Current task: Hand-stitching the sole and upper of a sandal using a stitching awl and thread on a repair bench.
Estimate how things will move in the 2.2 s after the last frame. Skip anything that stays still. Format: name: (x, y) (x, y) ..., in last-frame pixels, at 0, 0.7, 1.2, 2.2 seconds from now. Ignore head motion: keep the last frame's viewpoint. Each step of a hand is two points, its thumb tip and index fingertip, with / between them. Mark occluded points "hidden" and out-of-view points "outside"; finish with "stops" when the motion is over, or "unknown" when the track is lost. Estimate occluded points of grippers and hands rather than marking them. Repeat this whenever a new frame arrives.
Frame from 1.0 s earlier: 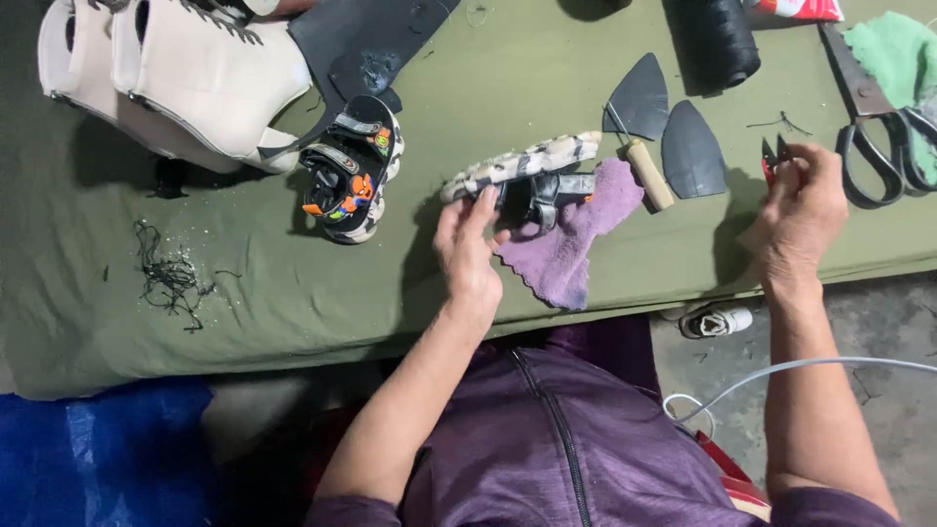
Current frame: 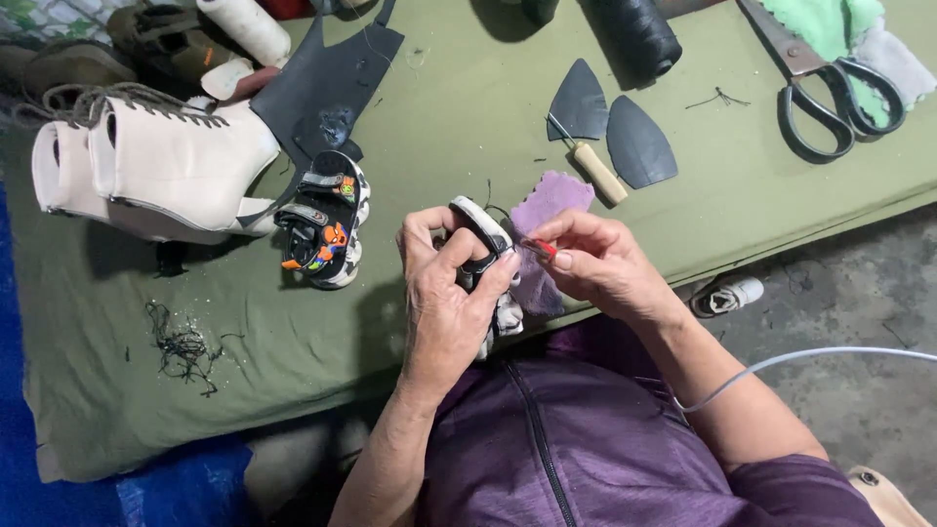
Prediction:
black child's sandal with white patterned sole: (486, 271) (476, 280) (478, 279) (460, 278)
small red-handled thread snips: (542, 247) (525, 248) (504, 221) (475, 214)
left hand: (513, 256)/(479, 277) (505, 268)/(471, 283) (482, 241)/(455, 258) (449, 199)/(453, 195)
right hand: (552, 260)/(539, 241) (516, 263)/(511, 234) (500, 226)/(494, 210) (469, 227)/(464, 211)

